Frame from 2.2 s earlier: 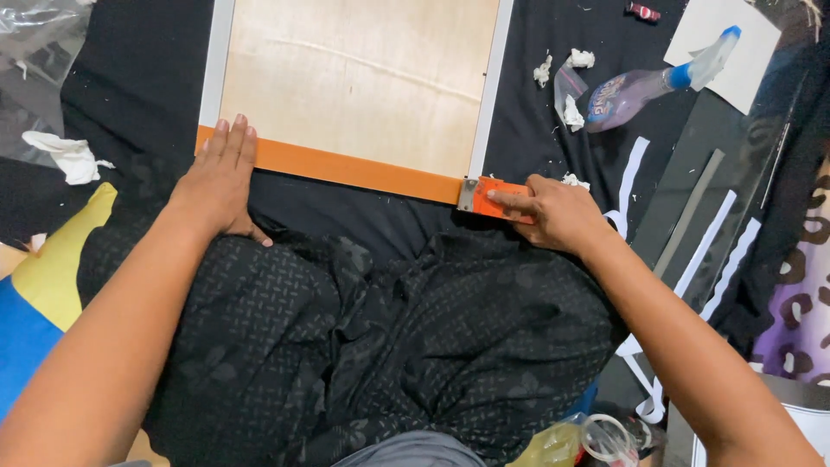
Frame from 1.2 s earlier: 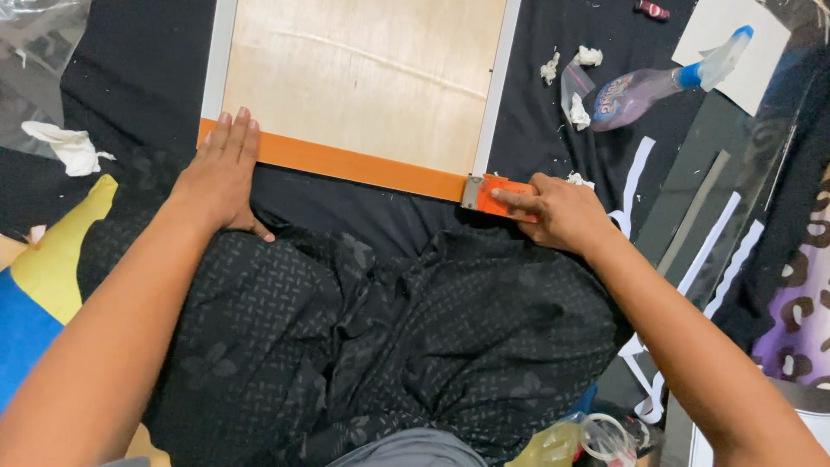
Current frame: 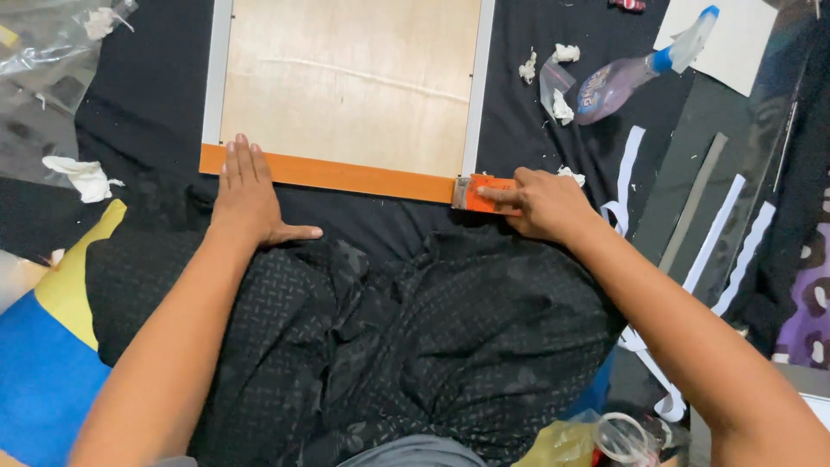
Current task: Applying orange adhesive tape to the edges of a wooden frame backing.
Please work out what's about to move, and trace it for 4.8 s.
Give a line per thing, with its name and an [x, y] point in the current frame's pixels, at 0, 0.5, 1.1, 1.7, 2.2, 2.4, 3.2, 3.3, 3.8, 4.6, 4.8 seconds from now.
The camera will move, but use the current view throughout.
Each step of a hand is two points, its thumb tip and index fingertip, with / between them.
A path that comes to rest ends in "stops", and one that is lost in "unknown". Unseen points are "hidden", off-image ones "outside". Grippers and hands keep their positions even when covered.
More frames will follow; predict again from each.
left hand: [321, 239]/[257, 149] [317, 243]/[256, 148] [316, 244]/[256, 149] [316, 242]/[256, 149] [360, 245]/[297, 157] [436, 254]/[401, 175] [335, 198]/[276, 157] [294, 182]/[241, 156] [474, 243]/[445, 179] [475, 245]/[454, 180] [474, 245]/[455, 179]
right hand: [508, 222]/[500, 206] [509, 222]/[512, 209] [512, 216]/[486, 192] [511, 216]/[486, 192] [511, 218]/[485, 192] [510, 220]/[499, 202] [513, 224]/[510, 207] [514, 220]/[502, 204] [513, 224]/[515, 211] [511, 213]/[491, 181] [516, 213]/[490, 181]

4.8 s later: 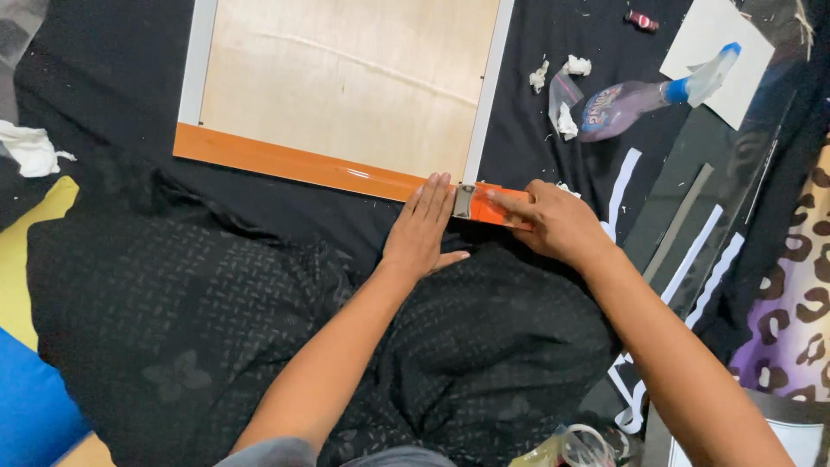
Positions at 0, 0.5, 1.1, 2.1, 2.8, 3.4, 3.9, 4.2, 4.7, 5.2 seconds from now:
orange tape dispenser with tape roll: [501, 208] [518, 208] [516, 208] [518, 212] [517, 210] [530, 210] [554, 212] [556, 209] [558, 190] [554, 182]
left hand: [468, 257]/[455, 188] [467, 256]/[457, 187] [466, 257]/[457, 187] [450, 245]/[493, 205] [449, 261]/[484, 200] [447, 245]/[471, 196] [442, 233]/[474, 194] [441, 235]/[469, 199] [459, 225]/[454, 184] [476, 201]/[458, 157]
right hand: [515, 230]/[493, 195] [533, 230]/[516, 197] [530, 227]/[510, 196] [531, 236]/[506, 199] [517, 228]/[497, 197] [495, 221]/[491, 196] [497, 206]/[503, 203] [493, 203]/[503, 205] [558, 193]/[560, 143] [566, 168]/[588, 150]

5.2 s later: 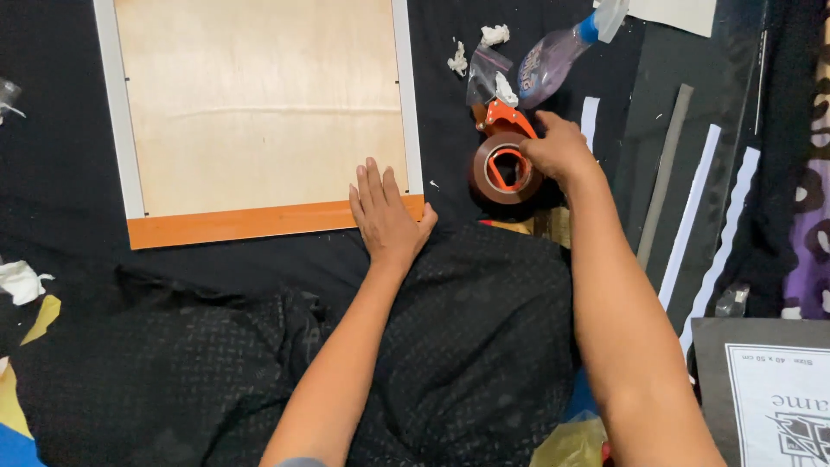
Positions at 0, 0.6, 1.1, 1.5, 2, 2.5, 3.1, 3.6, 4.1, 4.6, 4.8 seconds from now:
left hand: [426, 206]/[390, 170] [369, 261]/[318, 201] [166, 239]/[107, 228] [169, 231]/[112, 236] [216, 241]/[136, 196] [172, 226]/[95, 214] [150, 227]/[110, 236] [176, 239]/[155, 241] [163, 233]/[159, 246] [287, 283]/[250, 222] [240, 258]/[160, 236]
right hand: [511, 144]/[533, 117] [424, 248]/[377, 196] [418, 232]/[381, 194] [465, 278]/[446, 271] [249, 283]/[263, 217] [353, 221]/[422, 212] [354, 227]/[419, 202] [215, 296]/[247, 232] [342, 240]/[422, 210] [308, 284]/[302, 218] [355, 236]/[411, 203]

